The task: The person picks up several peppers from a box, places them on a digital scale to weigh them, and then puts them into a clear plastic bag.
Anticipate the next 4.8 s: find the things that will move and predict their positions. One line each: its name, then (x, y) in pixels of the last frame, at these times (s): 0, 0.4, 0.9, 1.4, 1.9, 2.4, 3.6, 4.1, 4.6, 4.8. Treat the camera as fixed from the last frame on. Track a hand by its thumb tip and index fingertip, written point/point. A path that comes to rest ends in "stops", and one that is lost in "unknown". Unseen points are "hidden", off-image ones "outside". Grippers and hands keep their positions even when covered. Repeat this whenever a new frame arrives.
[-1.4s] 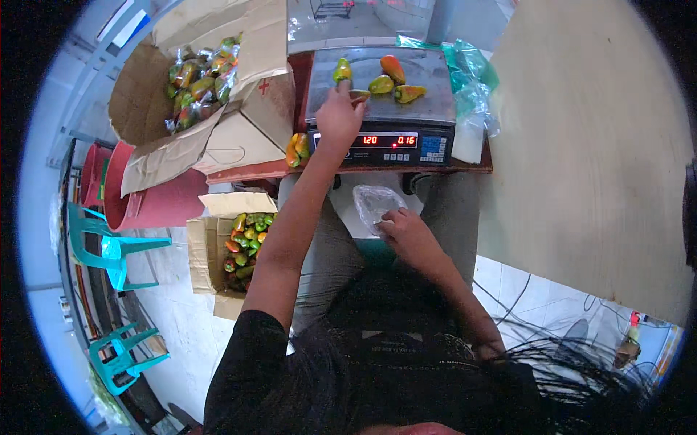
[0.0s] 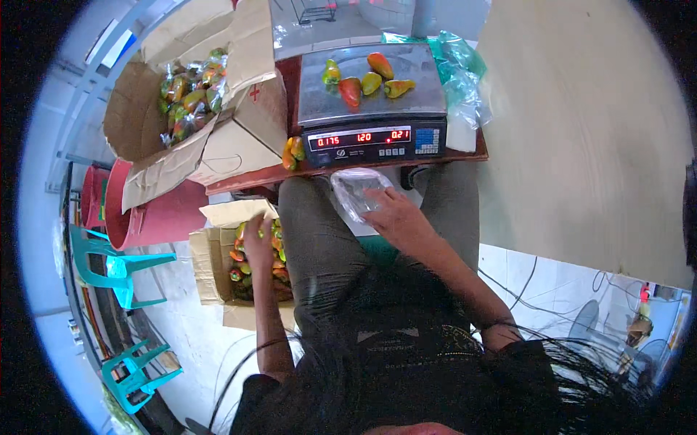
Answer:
clear plastic bag: (358, 191) (379, 190) (381, 192) (388, 190) (387, 190) (390, 188) (387, 183) (382, 182) (385, 184) (393, 191)
long yellow-green pepper: (399, 88) (399, 88) (399, 88) (391, 93) (414, 58) (409, 47) (448, 100) (412, 179) (413, 175) (413, 173)
orange-green pepper: (380, 65) (380, 65) (380, 65) (380, 65) (380, 65) (380, 65) (420, 103) (400, 189) hidden hidden
left hand: (271, 220)/(261, 213) (356, 183)/(354, 173) (357, 200)/(351, 193) (365, 200)/(362, 192) (364, 196)/(361, 189) (367, 197)/(365, 188) (360, 193)/(359, 182) (361, 190)/(362, 179) (368, 196)/(364, 182) (382, 201)/(381, 190)
right hand: (373, 223)/(366, 216) (395, 215)/(384, 205) (398, 122)/(395, 104) (398, 97)/(393, 81) (411, 56)/(412, 51) (403, 48)/(401, 44) (432, 114)/(433, 103) (410, 194)/(407, 161) (401, 185)/(417, 176) (399, 185)/(416, 177)

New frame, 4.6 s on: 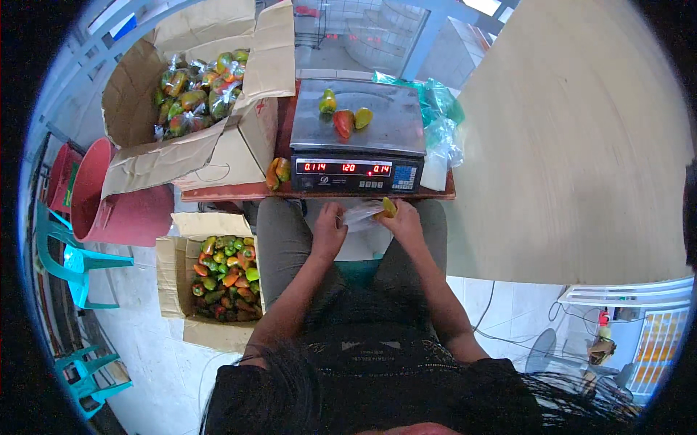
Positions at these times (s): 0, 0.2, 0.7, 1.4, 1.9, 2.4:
clear plastic bag: (362, 214) (368, 221) (346, 222) stops
left hand: (345, 223)/(343, 209) (357, 229)/(359, 218) (339, 210)/(345, 208) (347, 219)/(346, 215) (337, 209)/(341, 209) (335, 209)/(336, 209)
right hand: (376, 216)/(390, 209) (374, 216)/(389, 211) (369, 227)/(382, 216) (348, 232)/(350, 227) (358, 188)/(357, 184) (338, 122)/(344, 107)

